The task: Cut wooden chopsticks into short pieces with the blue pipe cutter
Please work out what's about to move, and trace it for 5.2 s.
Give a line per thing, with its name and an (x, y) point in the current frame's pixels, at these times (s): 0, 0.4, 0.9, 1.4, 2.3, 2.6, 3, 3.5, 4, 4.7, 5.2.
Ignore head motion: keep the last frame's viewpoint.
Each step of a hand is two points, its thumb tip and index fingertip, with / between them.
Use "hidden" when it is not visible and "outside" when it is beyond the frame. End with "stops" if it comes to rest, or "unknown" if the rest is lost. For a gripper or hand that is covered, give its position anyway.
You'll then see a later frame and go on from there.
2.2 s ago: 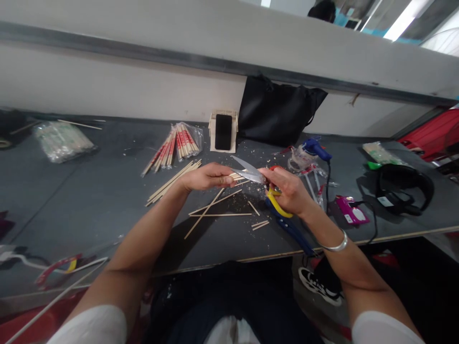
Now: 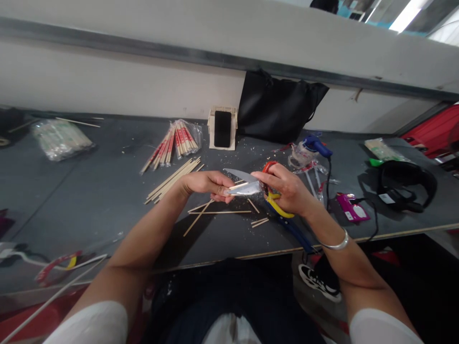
small bunch of trimmed wooden chopsticks: (229, 189) (230, 191) (228, 187) (230, 192) (230, 184) (233, 180) (232, 187) (232, 191) stops
left hand: (236, 194)/(225, 205) (235, 195)/(226, 203) (231, 193)/(222, 201) (234, 196)/(223, 205) (234, 188)/(226, 196) (240, 184)/(234, 192) (238, 192)/(230, 201) (238, 196)/(229, 204) (238, 197)/(228, 206) stops
right hand: (267, 187)/(247, 176) (267, 188)/(249, 179) (267, 183)/(250, 169) (267, 188)/(250, 177) (267, 184)/(256, 171) (269, 183)/(256, 168) (267, 187)/(252, 170) (265, 191)/(249, 176) (265, 191)/(249, 177) (267, 189)/(249, 175) (267, 190)/(249, 180)

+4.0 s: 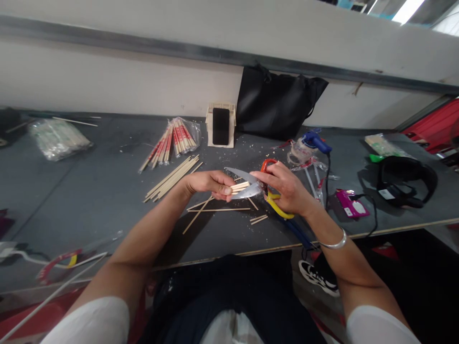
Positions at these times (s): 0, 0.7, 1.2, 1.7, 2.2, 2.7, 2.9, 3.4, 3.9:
scissors with red and yellow handles: (263, 188) (263, 188) (263, 189) (263, 189) (267, 185) (284, 174) (280, 177) (278, 178) (289, 189)
small bunch of trimmed wooden chopsticks: (229, 189) (229, 189) (229, 191) (228, 190) (229, 190) (233, 169) (236, 169) (233, 168) (204, 192)
left hand: (236, 194)/(226, 203) (235, 194)/(227, 203) (236, 194)/(226, 205) (236, 193)/(226, 203) (235, 198)/(227, 203) (241, 170)/(238, 178) (244, 172)/(239, 179) (239, 171)/(234, 177) (209, 193)/(200, 197)
right hand: (263, 188)/(246, 174) (266, 186)/(247, 172) (266, 187)/(247, 177) (269, 188)/(250, 177) (268, 186)/(253, 176) (273, 181)/(267, 167) (273, 182)/(267, 168) (274, 181)/(270, 170) (284, 191)/(285, 186)

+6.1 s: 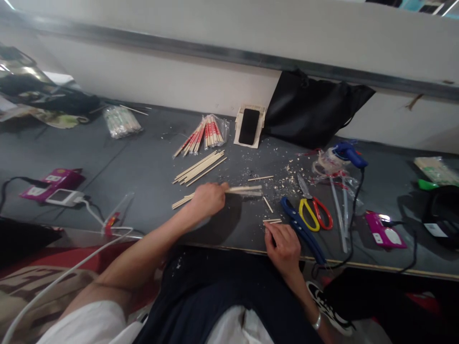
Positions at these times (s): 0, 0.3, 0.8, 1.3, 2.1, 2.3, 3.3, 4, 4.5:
small bunch of long wooden chopsticks: (231, 190) (211, 165) (213, 166) (224, 150) (246, 174) (252, 183) (246, 180) (245, 184) (244, 180)
left hand: (218, 192)/(221, 191) (203, 171)/(204, 170) (204, 175)/(204, 173) (219, 162)/(218, 163) (261, 176)/(250, 188) (263, 194)/(256, 197) (258, 186)/(249, 191) stops
right hand: (268, 228)/(261, 223) (269, 229)/(261, 223) (269, 229)/(261, 222) (268, 228)/(260, 222) (256, 186)/(261, 172) (242, 179)/(244, 180) (230, 184)/(238, 187) (228, 184)/(236, 185) (228, 182)/(236, 184)

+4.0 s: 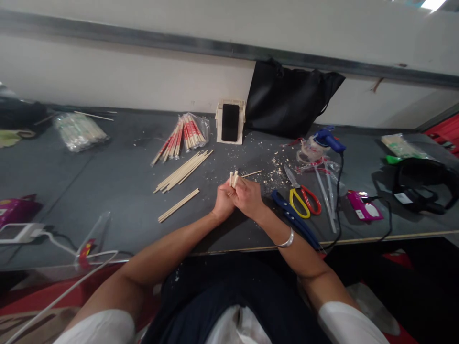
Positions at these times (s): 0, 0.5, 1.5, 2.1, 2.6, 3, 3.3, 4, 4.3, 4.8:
blue pipe cutter: (295, 218) (295, 218) (295, 218) (295, 218) (295, 218) (295, 218) (295, 218) (295, 218) (295, 218) (289, 209)
left hand: (244, 182)/(235, 190) (245, 182)/(236, 189) (242, 189)/(246, 187) (239, 188)/(245, 185) (237, 192)/(241, 186) (238, 191)/(242, 181) (239, 190)/(244, 182) (236, 192)/(238, 199) (239, 190)/(243, 191) (238, 184)/(231, 197)
right hand: (216, 186)/(225, 186) (216, 185)/(225, 184) (219, 185)/(228, 184) (226, 184)/(226, 188) (223, 185)/(225, 189) (225, 183)/(226, 187) (227, 182)/(227, 186) (227, 182)/(227, 186) (228, 180)/(229, 183) (276, 203)/(280, 194)

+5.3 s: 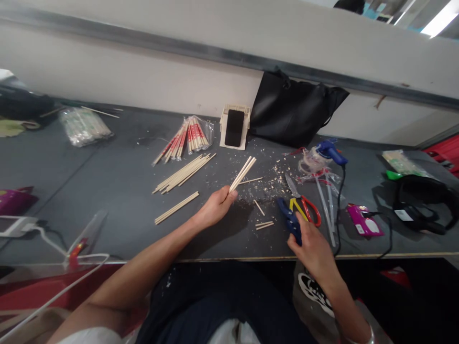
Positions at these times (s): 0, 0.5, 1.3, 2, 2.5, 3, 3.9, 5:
blue pipe cutter: (293, 226) (275, 233) (268, 188) (249, 170) (257, 163) (258, 164) (283, 167) (227, 187)
small bunch of long wooden chopsticks: (235, 185) (218, 173) (237, 186) (234, 186) (225, 177) (227, 184) (207, 171) (205, 173)
left hand: (238, 192)/(227, 202) (227, 173)/(218, 189) (247, 195)/(236, 207) (247, 200)/(237, 205) (235, 184)/(230, 194) (234, 190)/(225, 196) (214, 163)/(222, 183) (210, 168)/(211, 184)
right hand: (291, 232)/(291, 213) (267, 230)/(262, 208) (264, 184)/(257, 176) (239, 180)/(242, 182) (260, 171)/(257, 166) (262, 177)/(258, 169) (266, 167)/(267, 158) (218, 202)/(228, 190)

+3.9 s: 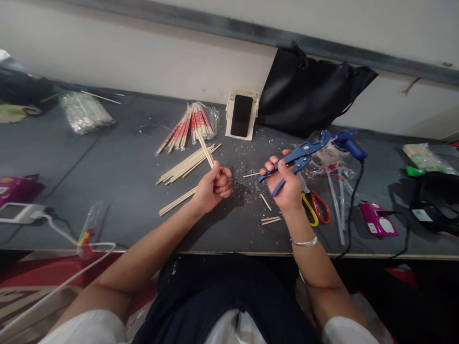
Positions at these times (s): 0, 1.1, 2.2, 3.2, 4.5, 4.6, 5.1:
blue pipe cutter: (296, 161) (233, 180) (259, 170) (250, 181) (269, 195) (271, 198) (277, 201)
small bunch of long wooden chopsticks: (212, 162) (210, 165) (234, 169) (244, 178) (258, 188) (260, 193) (263, 198)
left hand: (220, 154)/(227, 176) (215, 159)/(216, 176) (234, 171)/(229, 187) (238, 180)/(229, 194) (258, 188)/(251, 215) (262, 190)/(253, 218) (265, 193)/(258, 220)
right hand: (276, 160)/(277, 150) (223, 195)/(234, 183) (254, 178)/(253, 161) (260, 186)/(249, 170) (266, 203)/(272, 209) (268, 209)/(276, 215) (273, 213)/(287, 219)

